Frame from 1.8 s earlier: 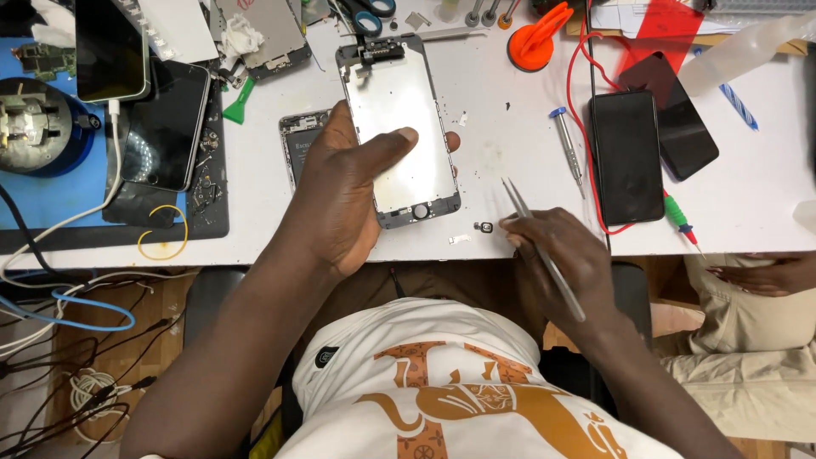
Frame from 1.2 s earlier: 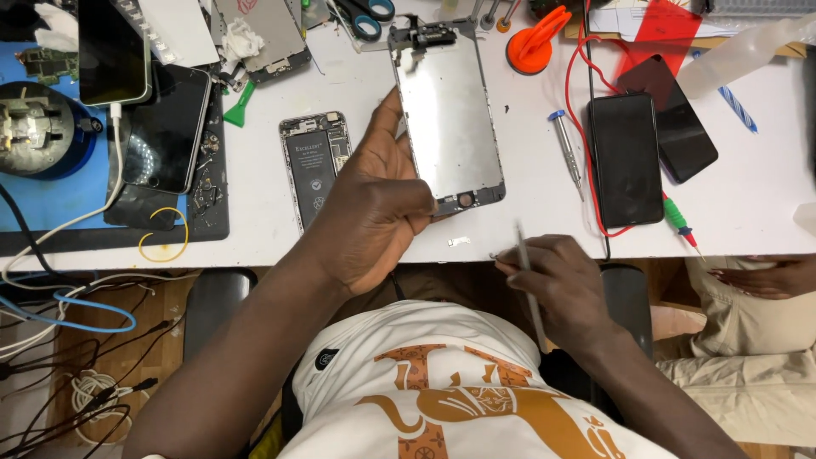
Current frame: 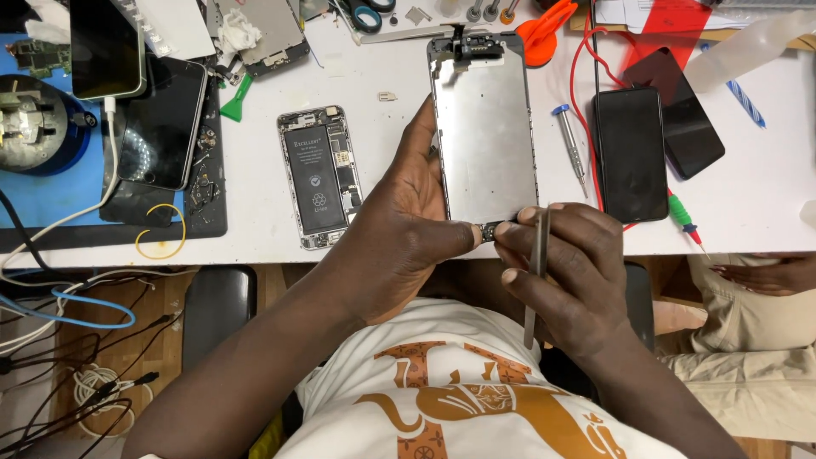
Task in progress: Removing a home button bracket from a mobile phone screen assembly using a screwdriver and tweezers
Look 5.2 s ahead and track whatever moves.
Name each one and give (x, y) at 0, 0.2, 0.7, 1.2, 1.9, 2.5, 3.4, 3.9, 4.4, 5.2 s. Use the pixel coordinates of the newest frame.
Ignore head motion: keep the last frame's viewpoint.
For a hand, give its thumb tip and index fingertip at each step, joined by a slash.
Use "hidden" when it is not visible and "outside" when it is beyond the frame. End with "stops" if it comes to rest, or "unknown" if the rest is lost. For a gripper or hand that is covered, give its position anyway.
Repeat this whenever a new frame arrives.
phone screen assembly with silver backplate: (485, 135) (484, 134) (471, 132) (455, 116) (454, 116) (452, 115) (478, 120) stops
metal tweezers: (537, 270) (529, 280) (586, 315) (563, 326) (560, 320) (558, 315) (554, 281) (551, 296) (544, 293) (539, 294)
small home button: (490, 231) (492, 231) (487, 224) (478, 208) (476, 209) (474, 207) hidden hidden hidden hidden
left hand: (480, 238)/(441, 88) (483, 240)/(442, 89) (474, 235)/(426, 85) (460, 217)/(391, 92) (449, 213)/(392, 84) (451, 214)/(390, 84) (475, 238)/(421, 74) (484, 237)/(439, 63) (488, 237)/(423, 75) (475, 245)/(426, 77)
right hand: (499, 250)/(510, 270) (492, 269)/(503, 288) (551, 306)/(552, 256) (511, 295)/(538, 290) (503, 292)/(527, 285) (500, 288)/(523, 281) (492, 273)/(493, 273) (497, 293)/(497, 284) (493, 295)/(490, 288) (491, 294)/(484, 286)

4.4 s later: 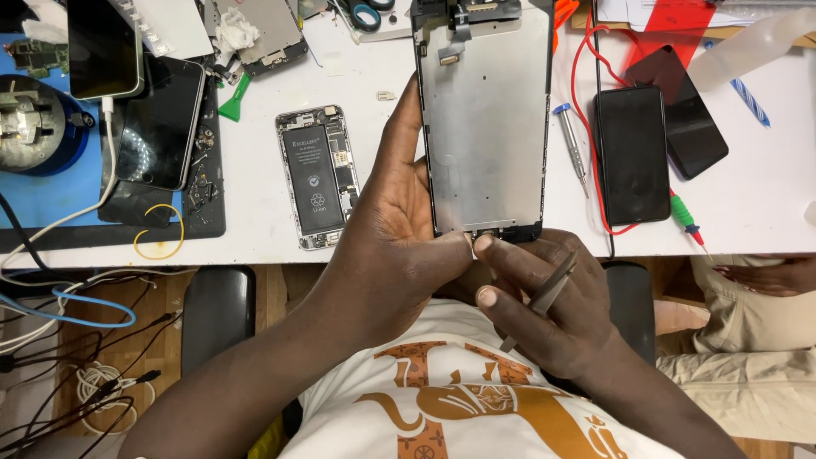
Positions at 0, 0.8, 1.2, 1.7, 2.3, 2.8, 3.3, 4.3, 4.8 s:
phone screen assembly with silver backplate: (485, 117) (481, 119) (480, 120) (401, 88) (408, 89) (445, 110) (448, 108) (455, 114) (460, 117)
metal tweezers: (543, 296) (538, 297) (537, 297) (561, 306) (498, 299) (502, 304) (508, 306) (543, 276) (545, 274)
small silver home button bracket: (455, 240) (455, 240) (455, 240) (455, 240) (455, 230) (461, 204) (465, 211) (470, 223) (467, 226)
left hand: (486, 240)/(421, 75) (473, 247)/(424, 77) (481, 247)/(422, 78) (422, 196)/(349, 36) (414, 181)/(351, 47) (429, 222)/(392, 60) (453, 221)/(389, 77) (467, 229)/(398, 74) (455, 239)/(404, 79)
right hand: (491, 297)/(488, 290) (490, 296)/(483, 288) (486, 294)/(484, 291) (535, 304)/(526, 252) (489, 287)/(488, 280) (504, 288)/(497, 282) (506, 288)/(501, 288) (502, 279)/(495, 266) (505, 278)/(496, 262)

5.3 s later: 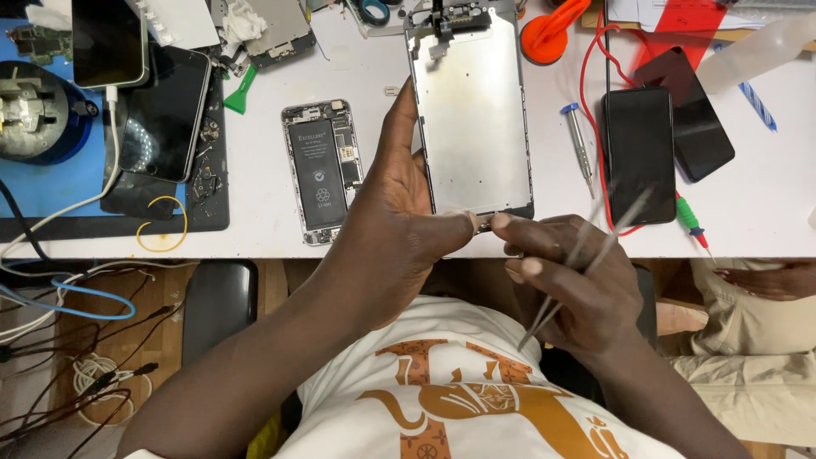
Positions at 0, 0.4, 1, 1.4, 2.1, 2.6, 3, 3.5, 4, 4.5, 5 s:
phone screen assembly with silver backplate: (472, 112) (461, 108) (397, 81) (406, 89) (421, 151) (424, 161) (427, 164) (447, 176) stops
metal tweezers: (578, 266) hidden (533, 189) (545, 169) stops
small silver home button bracket: (483, 221) (482, 213) (421, 172) (425, 177) (438, 222) (434, 231) (437, 234) (452, 242) stops
precision screwdriver with blue cap: (579, 147) (579, 147) (579, 147) (572, 130) (520, 166) (522, 169) (531, 175) (559, 177) (616, 171) (623, 168) (611, 168)
left hand: (473, 227)/(414, 77) (464, 222)/(405, 69) (408, 178)/(344, 33) (409, 181)/(361, 68) (426, 224)/(411, 133) (424, 230)/(424, 164) (422, 232)/(422, 163) (440, 239)/(429, 160) (446, 238)/(432, 161) (447, 242)/(453, 166) (446, 242)/(454, 161)
right hand: (520, 269)/(524, 263) (519, 268)/(531, 269) (568, 209)/(532, 175) (584, 158)/(586, 109) (523, 191)/(571, 142) (513, 192)/(563, 144) (518, 193)/(573, 145) (537, 201)/(612, 162) (545, 206)/(622, 171) stops

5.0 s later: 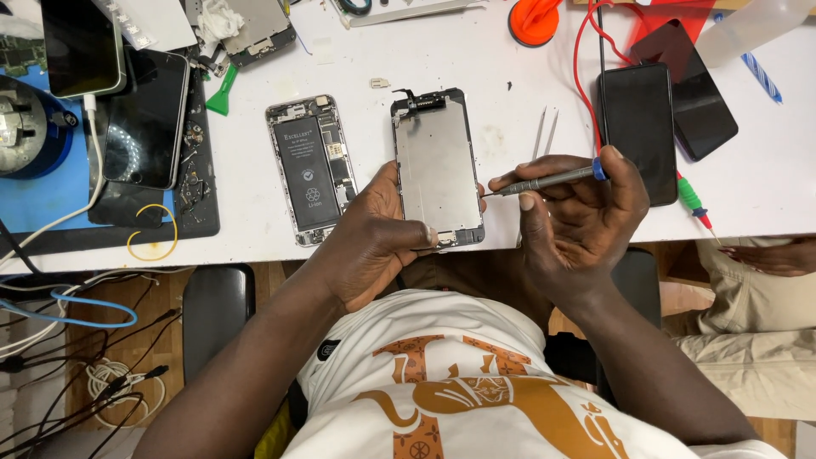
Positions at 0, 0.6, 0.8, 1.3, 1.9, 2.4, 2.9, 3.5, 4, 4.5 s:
phone screen assembly with silver backplate: (437, 168) (412, 148) (413, 148) (407, 148) (406, 143) (404, 143) (402, 144) (382, 129) (386, 129) (399, 129)
small silver home button bracket: (446, 237) (436, 220) (435, 219) (432, 217) (430, 214) (430, 214) (429, 213) (420, 193) (419, 194) hidden
precision screwdriver with blue cap: (548, 181) (551, 186) (498, 192) (480, 200) (462, 223) (461, 218) (454, 220) (508, 161) (502, 170) (499, 165)
left hand: (435, 238)/(441, 153) (421, 222)/(409, 136) (420, 221)/(416, 147) (419, 219)/(402, 135) (428, 221)/(414, 139) (427, 214)/(402, 127) (426, 212)/(410, 139) (410, 196)/(374, 118) (406, 207)/(376, 112) (425, 194)/(399, 115)
right hand: (532, 199)/(607, 155) (538, 202)/(626, 158) (488, 213)/(545, 165) (472, 214)/(523, 170) (465, 230)/(471, 222) (461, 222)/(471, 207) (442, 226)/(459, 216) (485, 185)/(546, 123) (483, 191)/(538, 138) (476, 187)/(552, 112)

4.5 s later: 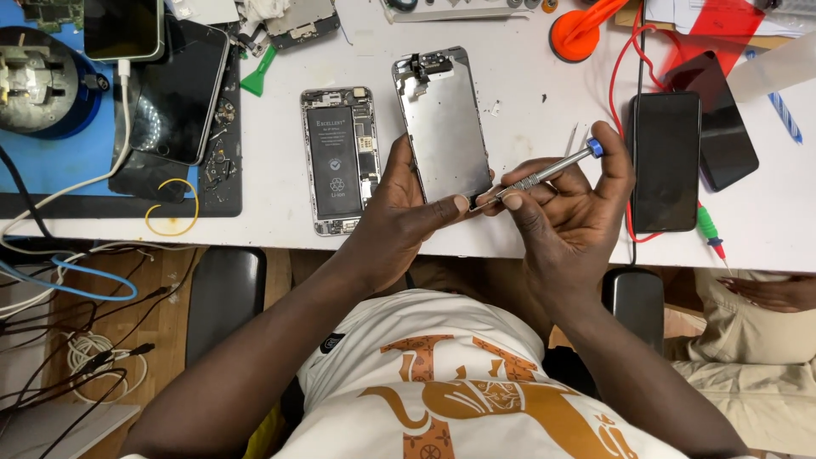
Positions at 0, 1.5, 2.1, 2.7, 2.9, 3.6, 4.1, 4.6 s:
precision screwdriver with blue cap: (541, 176) (545, 173) (546, 174) (552, 175) (552, 174) (555, 176) stops
left hand: (465, 197)/(439, 116) (477, 204)/(457, 131) (474, 204)/(456, 122) (474, 203)/(458, 122) (476, 204)/(460, 122) (484, 216)/(458, 126) (483, 212)/(461, 127) (477, 204)/(456, 124)
right hand: (514, 195)/(598, 128) (519, 189)/(610, 128) (523, 195)/(612, 129) (529, 193)/(620, 128) (528, 196)/(619, 128) (532, 194)/(622, 131) (530, 195)/(624, 130) (528, 190)/(632, 135)

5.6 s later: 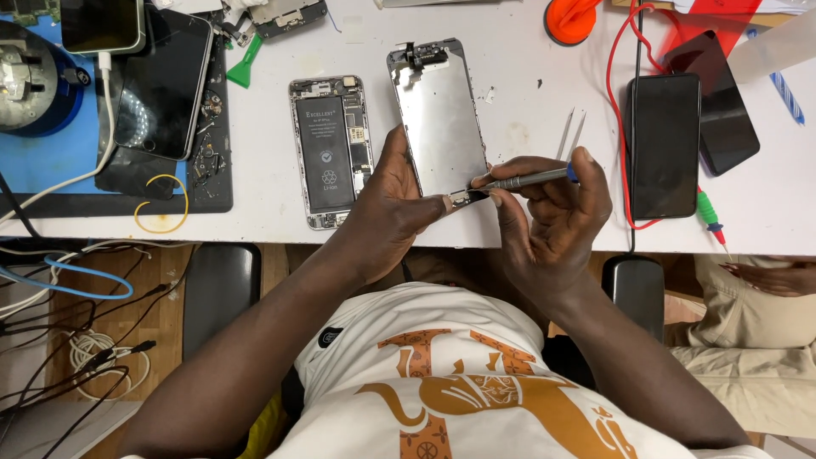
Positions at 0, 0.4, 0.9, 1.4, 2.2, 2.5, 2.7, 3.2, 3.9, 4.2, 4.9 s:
phone screen assembly with silver backplate: (439, 124) (440, 122) (433, 122) (438, 121) (412, 106) (415, 106) (416, 107) (419, 106) (429, 109) stops
small silver home button bracket: (459, 198) (458, 198) (455, 198) (458, 196) (446, 178) (447, 180) (448, 179) (449, 179) (451, 186) stops
precision screwdriver with blue cap: (525, 181) (496, 195) (488, 185) (498, 193) (551, 152) (538, 161) (528, 166) (527, 164) (511, 155) (508, 156) (501, 165)
left hand: (452, 200)/(420, 114) (461, 190)/(440, 112) (458, 188)/(442, 115) (460, 197)/(444, 107) (433, 189)/(375, 114) (432, 193)/(381, 107) (432, 192)/(391, 103) (440, 188)/(407, 96) (449, 187)/(416, 107) (451, 185)/(431, 101) (448, 183)/(395, 114)
right hand: (503, 194)/(575, 155) (494, 198)/(522, 192) (501, 192)/(506, 172) (479, 197)/(519, 176) (524, 174)/(603, 115) (510, 182)/(577, 121) (501, 189)/(562, 130) (503, 185)/(564, 126) (477, 178)/(563, 113) (473, 178)/(558, 118) (471, 182)/(542, 135)

